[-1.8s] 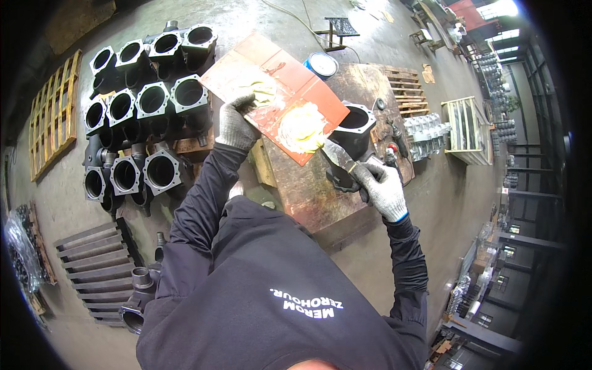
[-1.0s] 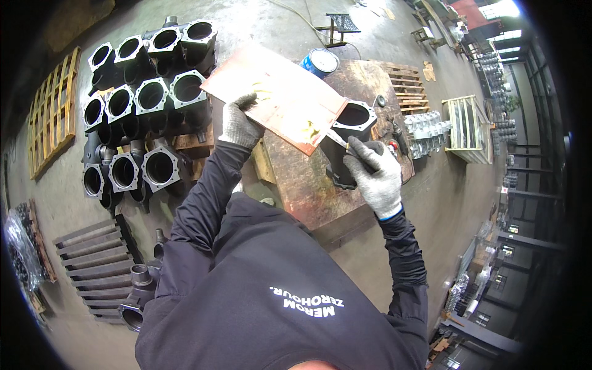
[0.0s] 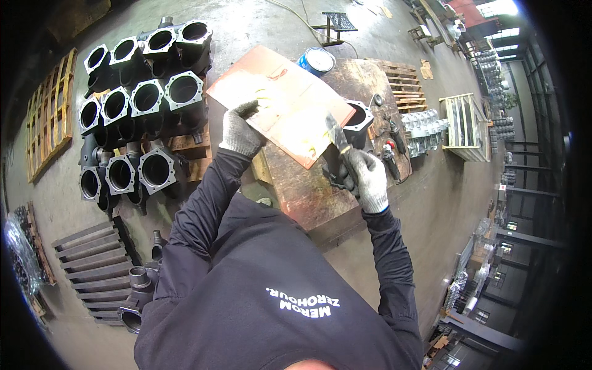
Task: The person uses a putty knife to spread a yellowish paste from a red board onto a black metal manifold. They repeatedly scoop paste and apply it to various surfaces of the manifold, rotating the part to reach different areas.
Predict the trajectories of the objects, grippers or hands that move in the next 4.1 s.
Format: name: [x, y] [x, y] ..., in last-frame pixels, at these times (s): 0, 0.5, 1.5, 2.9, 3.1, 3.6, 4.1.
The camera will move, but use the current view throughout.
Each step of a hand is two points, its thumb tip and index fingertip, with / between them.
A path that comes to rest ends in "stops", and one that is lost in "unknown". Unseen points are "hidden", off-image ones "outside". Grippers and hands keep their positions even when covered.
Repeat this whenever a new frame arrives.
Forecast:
putty knife: [344, 148] [363, 159] [346, 141] [339, 154] [343, 165] [365, 144] [352, 156]
left hand: [251, 103]/[259, 102] [250, 105]/[260, 99] [258, 103]/[267, 94] [254, 100]/[263, 98] [248, 101]/[259, 98] [249, 100]/[258, 96] [253, 100]/[263, 91]
right hand: [351, 152]/[343, 160] [375, 167]/[368, 171] [351, 149]/[351, 146] [338, 170]/[343, 155] [342, 178]/[346, 165] [371, 156]/[370, 149] [359, 160]/[356, 162]

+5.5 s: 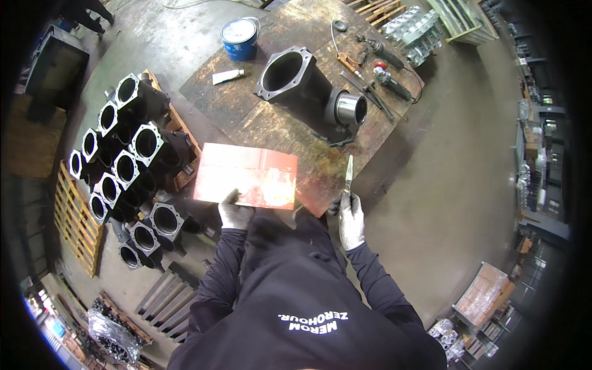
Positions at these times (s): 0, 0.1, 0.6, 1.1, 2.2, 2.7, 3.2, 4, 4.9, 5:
red mixing board: [246, 176] [259, 179] [260, 164] [258, 143] [267, 138] [267, 138] [267, 138] [267, 138] [251, 149] [252, 148]
putty knife: [348, 184] [353, 187] [370, 179] [377, 151] [372, 134] [362, 158] [366, 134] [331, 157] [303, 161] [304, 161]
black metal manifold: [307, 96] [307, 96] [307, 96] [307, 96] [310, 94] [308, 88] [319, 82] [323, 103] stops
left hand: [235, 189]/[243, 183] [247, 192]/[254, 183] [254, 181]/[254, 176] [254, 158]/[256, 152] [256, 111]/[253, 94] [279, 77]/[272, 76] [290, 32]/[283, 36] [276, 58]/[270, 51] [221, 156]/[230, 161] [222, 154]/[230, 157]
right hand: [345, 197]/[339, 197] [351, 197]/[345, 197] [368, 184]/[363, 183] [367, 145]/[365, 152] [359, 122]/[358, 127] [358, 149]/[353, 147] [360, 125]/[356, 134] [322, 161]/[330, 160] [304, 168]/[305, 162] [306, 167]/[306, 161]

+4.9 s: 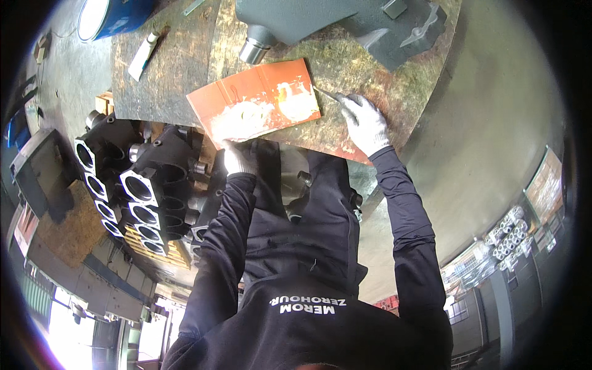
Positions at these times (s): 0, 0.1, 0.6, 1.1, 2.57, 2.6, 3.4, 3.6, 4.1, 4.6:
red mixing board: [254, 103] [254, 103] [243, 106] [237, 106] [252, 104] [252, 104] [259, 104] [265, 101] stops
putty knife: [337, 99] [339, 98] [331, 112] [312, 114] [325, 118] [325, 119] [355, 130] [352, 125] [339, 140] [315, 153]
left hand: [221, 140]/[236, 133] [219, 140]/[233, 132] [194, 149]/[209, 135] [190, 148]/[202, 135] [198, 147]/[214, 136] [199, 147]/[214, 136] [205, 145]/[223, 136] [213, 144]/[231, 135] [217, 144]/[237, 139] [230, 138]/[243, 131]
right hand: [344, 110]/[340, 97] [345, 109]/[343, 96] [337, 115]/[329, 111] [318, 116]/[309, 113] [356, 130]/[333, 112] [356, 132]/[332, 113] [353, 132]/[356, 127] [355, 132]/[357, 121] [343, 151]/[342, 139] [317, 156]/[308, 158]

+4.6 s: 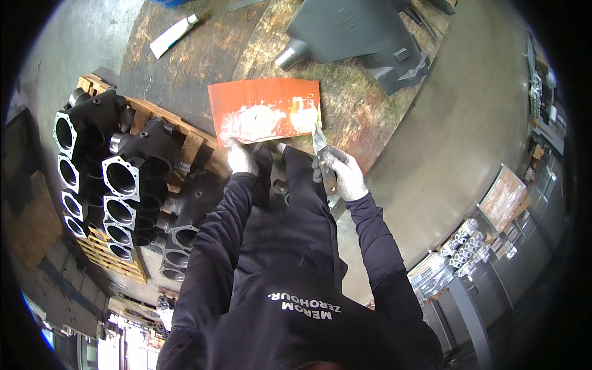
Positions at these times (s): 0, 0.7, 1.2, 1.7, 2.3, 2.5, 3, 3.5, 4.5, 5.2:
putty knife: [323, 152] [398, 95] [410, 61] [409, 51] [407, 48] [405, 54] [399, 51] [396, 58] [419, 59] [416, 56]
black metal manifold: [361, 20] [361, 20] [347, 14] stops
left hand: [228, 137]/[237, 134] [220, 79]/[222, 86] outside outside outside outside outside outside outside outside
right hand: [326, 154]/[316, 156] [402, 100]/[389, 91] [411, 66]/[412, 60] [407, 60]/[411, 49] [405, 60]/[406, 42] [403, 66]/[406, 52] [407, 54]/[394, 54] [405, 67]/[395, 67] [425, 75]/[425, 67] [417, 66]/[415, 55]

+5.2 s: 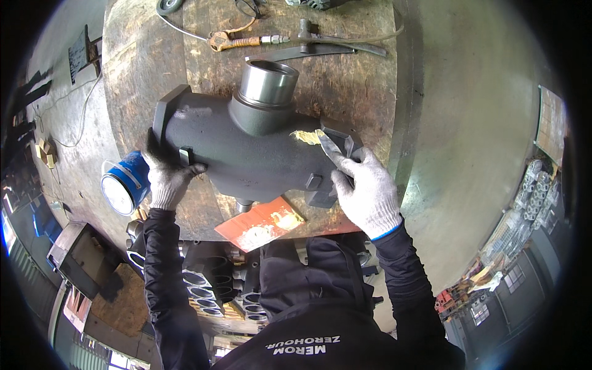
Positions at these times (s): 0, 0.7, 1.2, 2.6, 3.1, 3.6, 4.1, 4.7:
putty knife: [337, 157] [333, 160] [318, 163] [323, 155] [330, 162] [316, 161] [314, 166] [338, 170]
right hand: [338, 177]/[335, 157] [334, 181]/[333, 160] [319, 185]/[319, 161] [324, 176]/[323, 151] [329, 182]/[329, 156] [316, 180]/[317, 158] [307, 182]/[311, 158] [327, 186]/[338, 166]

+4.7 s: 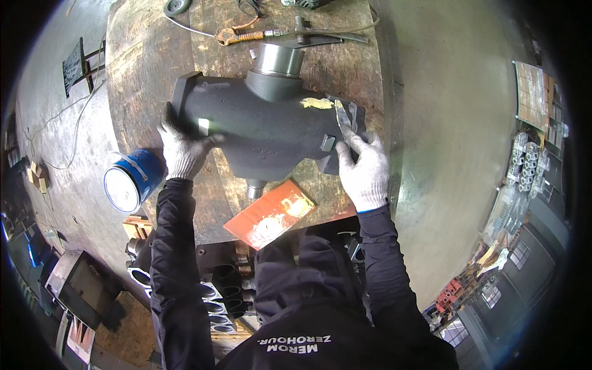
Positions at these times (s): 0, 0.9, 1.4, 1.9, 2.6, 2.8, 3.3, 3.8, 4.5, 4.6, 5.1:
putty knife: [347, 130] [328, 201] [316, 219] [310, 234] [338, 174] [338, 161] [337, 159] [332, 158] [332, 155] [332, 155] [331, 161]
left hand: [220, 137]/[168, 106] [215, 124]/[165, 94] [212, 121]/[178, 95] [214, 119]/[180, 96] [205, 121]/[162, 93] [211, 125]/[168, 93] [213, 126]/[166, 95] [212, 125]/[165, 95] [215, 127]/[169, 96] [208, 125]/[166, 94] [204, 124]/[163, 95]
right hand: [339, 146]/[346, 128] [326, 217]/[330, 203] [315, 230]/[316, 219] [312, 239]/[310, 232] [328, 190]/[338, 177] [328, 175]/[339, 162] [323, 173]/[335, 158] [313, 173]/[329, 162] [315, 165]/[332, 155] [315, 166]/[331, 156] [312, 174]/[329, 164]

